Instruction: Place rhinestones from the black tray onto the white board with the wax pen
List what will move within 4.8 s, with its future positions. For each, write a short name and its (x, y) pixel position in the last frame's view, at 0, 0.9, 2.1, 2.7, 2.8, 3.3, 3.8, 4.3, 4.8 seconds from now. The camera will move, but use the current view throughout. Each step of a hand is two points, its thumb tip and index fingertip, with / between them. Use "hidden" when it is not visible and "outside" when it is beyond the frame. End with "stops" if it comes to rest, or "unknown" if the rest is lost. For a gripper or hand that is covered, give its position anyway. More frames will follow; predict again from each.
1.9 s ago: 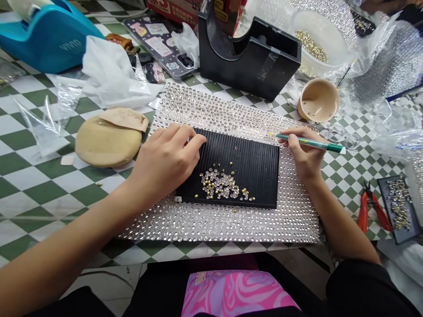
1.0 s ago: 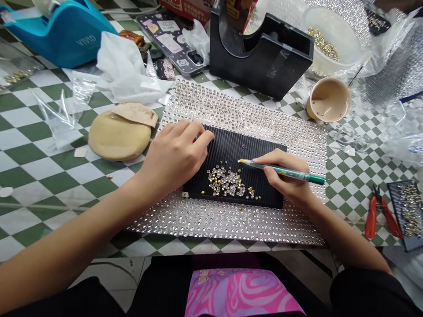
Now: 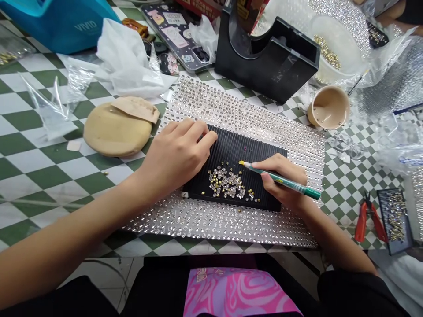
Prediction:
green wax pen with yellow tip: (280, 180) (325, 151) (314, 150) (313, 151) (312, 151) (324, 157) (285, 186) stops
left hand: (206, 139)/(210, 142) (204, 140)/(208, 143) (200, 146)/(210, 142) (202, 146)/(209, 142) (203, 145)/(210, 142) (202, 147)/(213, 141) (204, 144)/(210, 141) stops
right hand: (258, 173)/(248, 171) (303, 140)/(295, 136) (295, 139)/(285, 138) (294, 141)/(286, 139) (293, 141)/(285, 139) (302, 150)/(299, 137) (261, 185)/(248, 180) (261, 184)/(250, 183) (263, 184)/(252, 182)

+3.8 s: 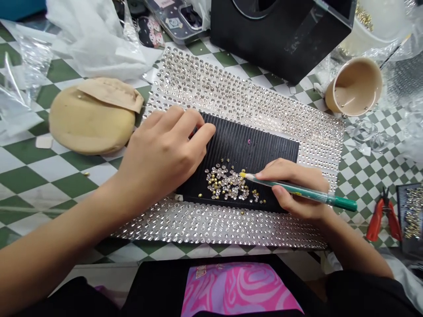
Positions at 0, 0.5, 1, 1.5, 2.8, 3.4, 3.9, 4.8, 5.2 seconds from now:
green wax pen with yellow tip: (299, 190) (299, 191) (302, 191) (332, 187) (341, 148) (302, 192) (347, 162) (341, 149) (302, 191)
right hand: (268, 187)/(253, 182) (268, 186)/(255, 186) (271, 186)/(258, 184) (297, 178)/(286, 169) (318, 135)/(305, 129) (268, 186)/(255, 187) (318, 152)/(308, 145) (315, 138)/(306, 132) (269, 190)/(253, 191)

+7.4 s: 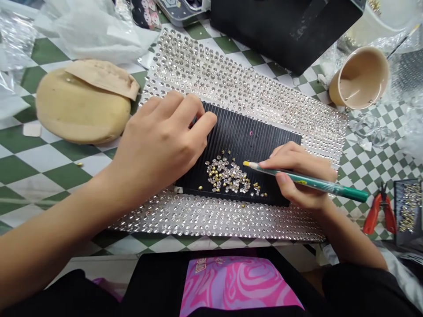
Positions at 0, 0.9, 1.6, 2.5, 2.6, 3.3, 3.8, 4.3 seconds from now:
green wax pen with yellow tip: (306, 180) (336, 134) (347, 162) (352, 145) (343, 139) (351, 144) (295, 176) (324, 166)
right hand: (269, 174)/(254, 175) (312, 120)/(303, 117) (313, 148)/(306, 134) (323, 134)/(315, 126) (317, 127)/(309, 120) (322, 130)/(310, 123) (257, 170)/(244, 173) (281, 156)/(267, 153)

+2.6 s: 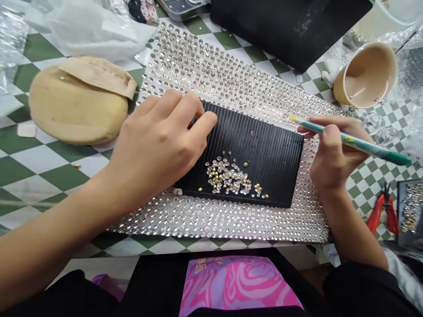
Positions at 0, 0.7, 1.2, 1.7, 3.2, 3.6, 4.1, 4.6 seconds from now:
green wax pen with yellow tip: (349, 140) (358, 146) (299, 179) (330, 169) (296, 175) (292, 177) (343, 131) (336, 133)
left hand: (199, 132)/(210, 123) (203, 126)/(208, 125) (205, 124)/(206, 125) (205, 128)/(212, 123) (203, 127)/(208, 126) (203, 127)/(207, 126) (199, 133)/(212, 122) (200, 128)/(206, 126)
right hand: (322, 127)/(314, 120) (327, 131)/(315, 123) (259, 172)/(246, 175) (284, 158)/(269, 155) (257, 171)/(240, 173) (256, 172)/(240, 176) (311, 118)/(299, 115) (306, 121)/(293, 119)

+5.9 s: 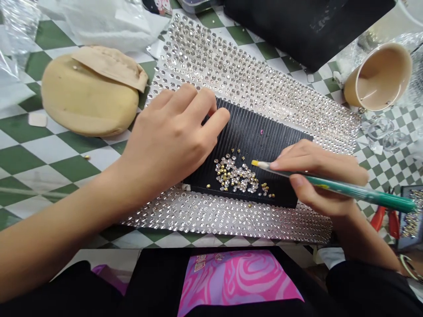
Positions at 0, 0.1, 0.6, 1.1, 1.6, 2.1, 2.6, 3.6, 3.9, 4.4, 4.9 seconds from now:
green wax pen with yellow tip: (333, 185) (317, 181) (345, 170) (359, 121) (362, 122) (300, 175) (349, 153) (368, 126) (316, 175) (306, 176) (324, 170)
right hand: (287, 176)/(271, 176) (276, 175)/(260, 178) (295, 158)/(283, 153) (324, 113)/(311, 111) (331, 113)/(318, 109) (262, 170)/(246, 170) (304, 139)/(294, 129) (347, 116)/(333, 107) (278, 168)/(263, 166) (268, 169)/(253, 168) (281, 164)/(265, 160)

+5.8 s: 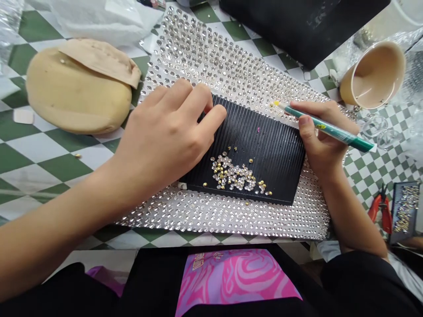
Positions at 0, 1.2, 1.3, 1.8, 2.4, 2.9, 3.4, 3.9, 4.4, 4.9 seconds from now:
green wax pen with yellow tip: (325, 126) (316, 125) (316, 125) (311, 127) (328, 124) (335, 111) (330, 115) (328, 113) stops
left hand: (211, 123)/(215, 119) (213, 117)/(208, 122) (212, 115)/(207, 123) (214, 115)/(207, 120) (210, 121)/(213, 118) (208, 118)/(214, 118) (202, 127)/(218, 117) (198, 131)/(219, 118) (198, 135)/(222, 117) (199, 131)/(219, 119)
right hand: (299, 116)/(289, 107) (294, 119)/(284, 106) (294, 119)/(285, 107) (288, 121)/(280, 110) (302, 118)/(293, 103) (303, 105)/(291, 92) (300, 106)/(279, 111) (298, 109)/(281, 99) (298, 107)/(283, 99) (299, 104)/(282, 98)

